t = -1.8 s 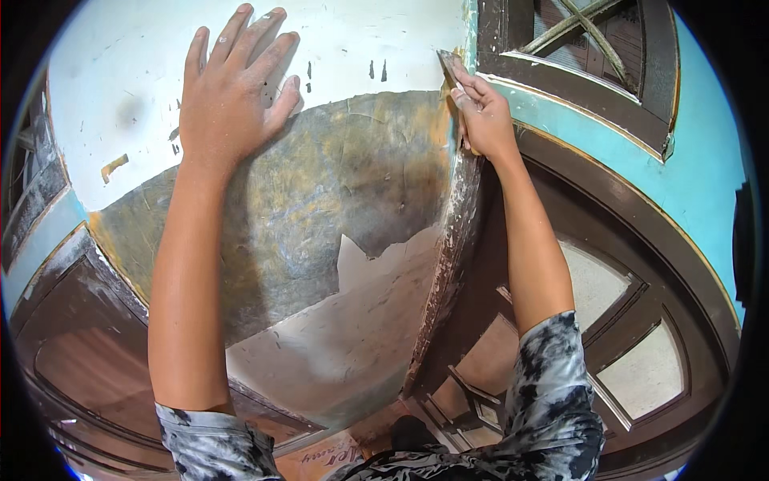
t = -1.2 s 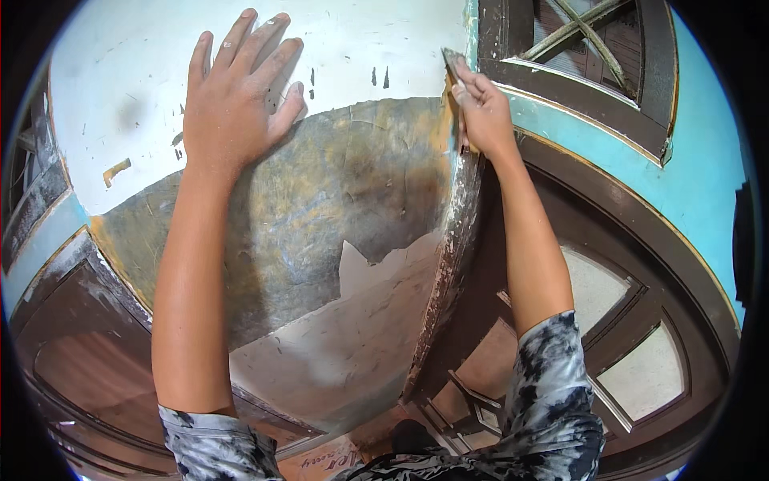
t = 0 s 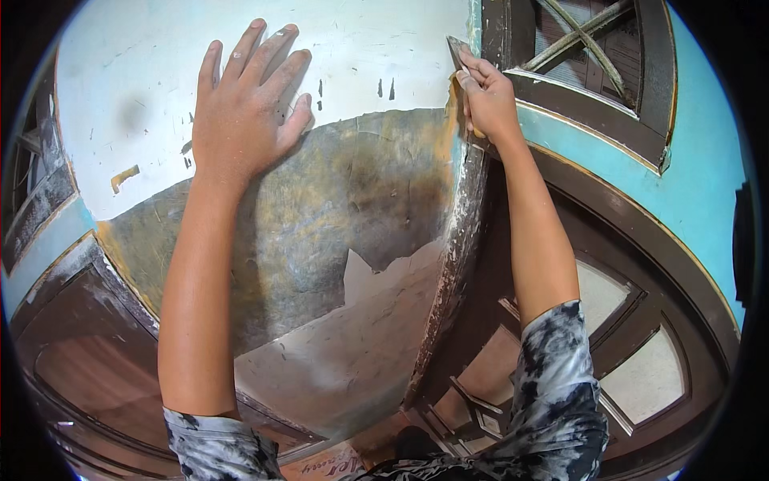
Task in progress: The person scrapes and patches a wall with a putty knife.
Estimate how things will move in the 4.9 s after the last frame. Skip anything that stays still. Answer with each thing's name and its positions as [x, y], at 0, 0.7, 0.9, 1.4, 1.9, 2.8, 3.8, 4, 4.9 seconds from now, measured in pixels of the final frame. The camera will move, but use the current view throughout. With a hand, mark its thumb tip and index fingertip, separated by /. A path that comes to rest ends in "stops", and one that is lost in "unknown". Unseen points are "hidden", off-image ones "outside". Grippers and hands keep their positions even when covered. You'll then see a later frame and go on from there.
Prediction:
putty knife with wooden handle: [463, 75] [466, 79] [467, 128] [456, 142] [460, 137] [458, 133] [456, 119] [455, 116] [455, 103]
right hand: [457, 74]/[454, 59] [465, 76]/[465, 57] [462, 133]/[466, 105] [451, 149]/[449, 124] [456, 141]/[455, 118] [455, 135]/[455, 112] [450, 124]/[452, 104] [450, 121]/[451, 104] [450, 94]/[447, 86]

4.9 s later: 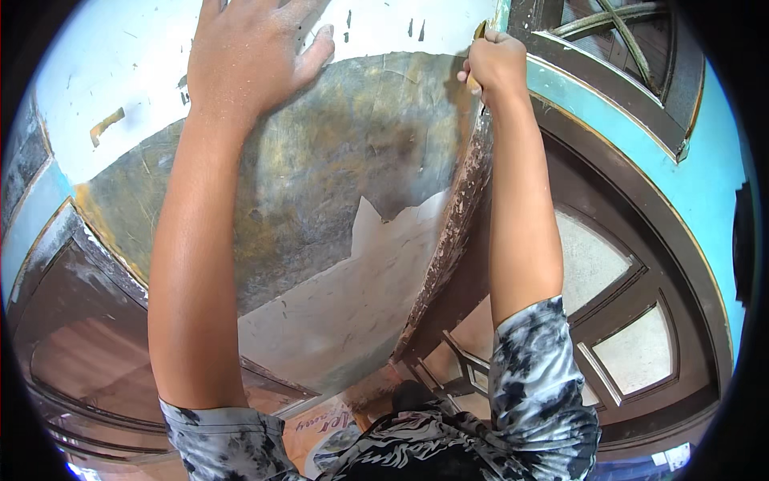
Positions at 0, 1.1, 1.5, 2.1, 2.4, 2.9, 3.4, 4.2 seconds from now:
putty knife with wooden handle: [478, 54] [476, 94] [477, 84] [470, 69] [477, 78] [471, 91] [474, 80] [473, 61]
left hand: [314, 31]/outside [309, 36]/outside [301, 40]/outside [306, 39]/outside [301, 38]/outside [294, 39]/outside [294, 39]/outside [303, 40]/outside
right hand: [475, 45]/[470, 37] [470, 101]/[471, 81] [469, 91]/[472, 71] [468, 73]/[471, 56] [470, 83]/[474, 67] [465, 103]/[463, 81] [469, 86]/[471, 64] [473, 58]/[476, 43]

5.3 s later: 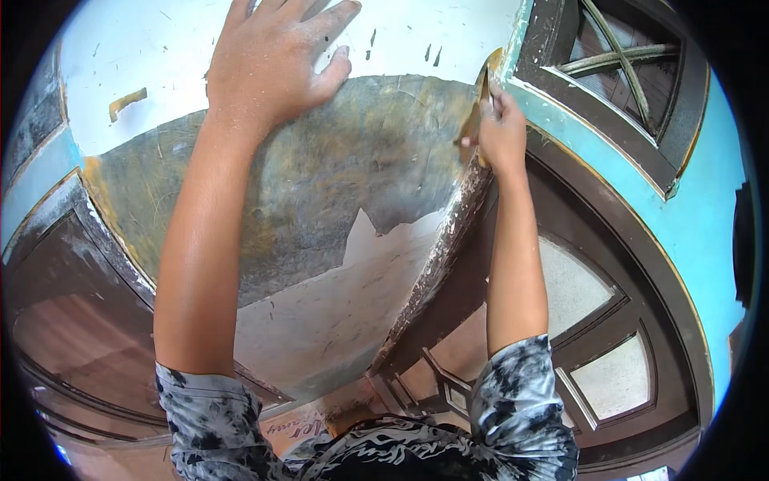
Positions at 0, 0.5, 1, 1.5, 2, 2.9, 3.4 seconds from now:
putty knife with wooden handle: [485, 102] [480, 123] [480, 107] [490, 91] [483, 85] [489, 111] [477, 124]
left hand: [334, 53]/[346, 7] [352, 48]/[345, 0] [342, 50]/[343, 1] [343, 50]/[348, 1] [328, 55]/[340, 3] stops
right hand: [484, 101]/[489, 85] [472, 128]/[475, 105] [473, 111]/[478, 91] [482, 93]/[488, 75] [480, 71]/[490, 61] [477, 112]/[483, 92] [469, 131]/[474, 108]

